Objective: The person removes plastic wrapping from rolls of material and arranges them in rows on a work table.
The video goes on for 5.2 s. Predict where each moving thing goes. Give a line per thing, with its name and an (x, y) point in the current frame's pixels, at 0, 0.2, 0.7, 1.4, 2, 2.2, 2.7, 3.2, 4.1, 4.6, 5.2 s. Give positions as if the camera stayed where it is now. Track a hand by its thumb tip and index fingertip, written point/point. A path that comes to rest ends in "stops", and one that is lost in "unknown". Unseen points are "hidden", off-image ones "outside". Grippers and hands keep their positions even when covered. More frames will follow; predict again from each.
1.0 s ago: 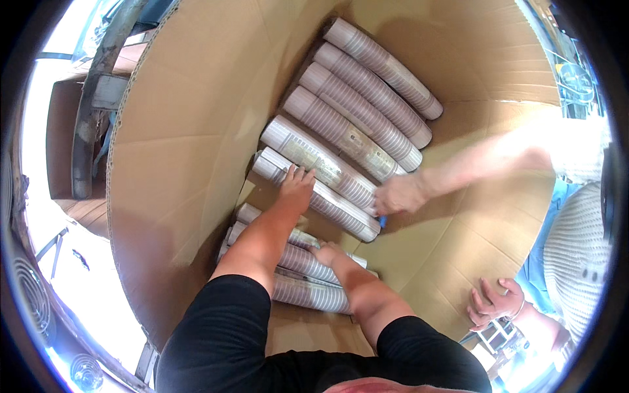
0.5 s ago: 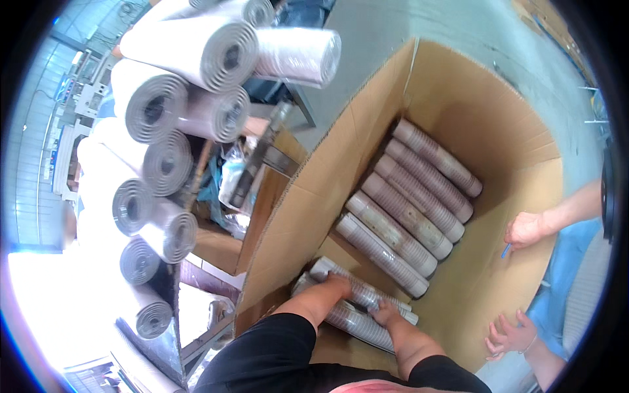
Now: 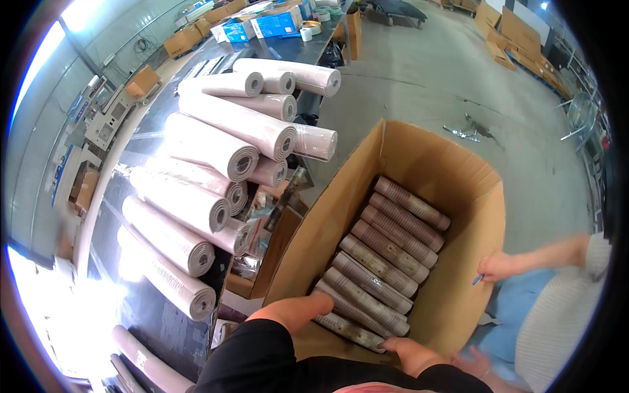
left hand: (322, 311)/(325, 307) (320, 316)/(326, 309) (312, 333)/(315, 322) (312, 330)/(314, 321) (310, 332)/(314, 320) (310, 332)/(314, 320) (310, 331)/(316, 316) (311, 332)/(316, 314) (316, 328)/(321, 307) (316, 322)/(319, 301) (199, 346)/(175, 342)
right hand: (374, 347)/(381, 341) (374, 352)/(380, 346) (381, 346)/(384, 335) (378, 344)/(383, 342) (383, 353)/(390, 348) (382, 352)/(388, 347) (381, 349)/(387, 343) (380, 347)/(387, 341) (392, 334)/(397, 327) (439, 279)/(424, 247) (438, 244)/(433, 229)

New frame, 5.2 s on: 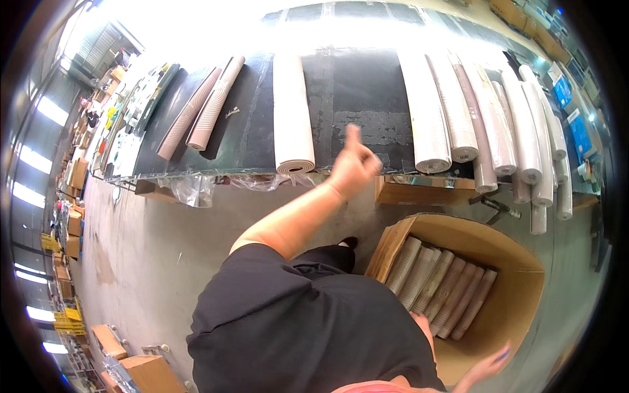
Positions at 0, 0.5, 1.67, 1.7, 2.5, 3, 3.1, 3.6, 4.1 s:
plastic-wrapped pale pink ribbed roll: (425, 110) (425, 110) (425, 110) (425, 110) (406, 102) (383, 95) (384, 89) (385, 92) (406, 92)
left hand: (376, 166)/(360, 136) (326, 131)/(311, 127) (331, 138)/(317, 135) (336, 139)/(320, 134) (405, 174)/(420, 146) (376, 163)/(381, 144) (382, 157)/(387, 138) (401, 147)/(406, 129) (441, 155)/(454, 143)
right hand: (492, 331)/(498, 324) (398, 313)/(397, 316) (390, 320)/(389, 322) (392, 318)/(391, 320) (397, 310)/(398, 315) (411, 278)/(414, 280) (412, 274)/(416, 276) (445, 276)/(447, 278) (517, 257)/(519, 255)

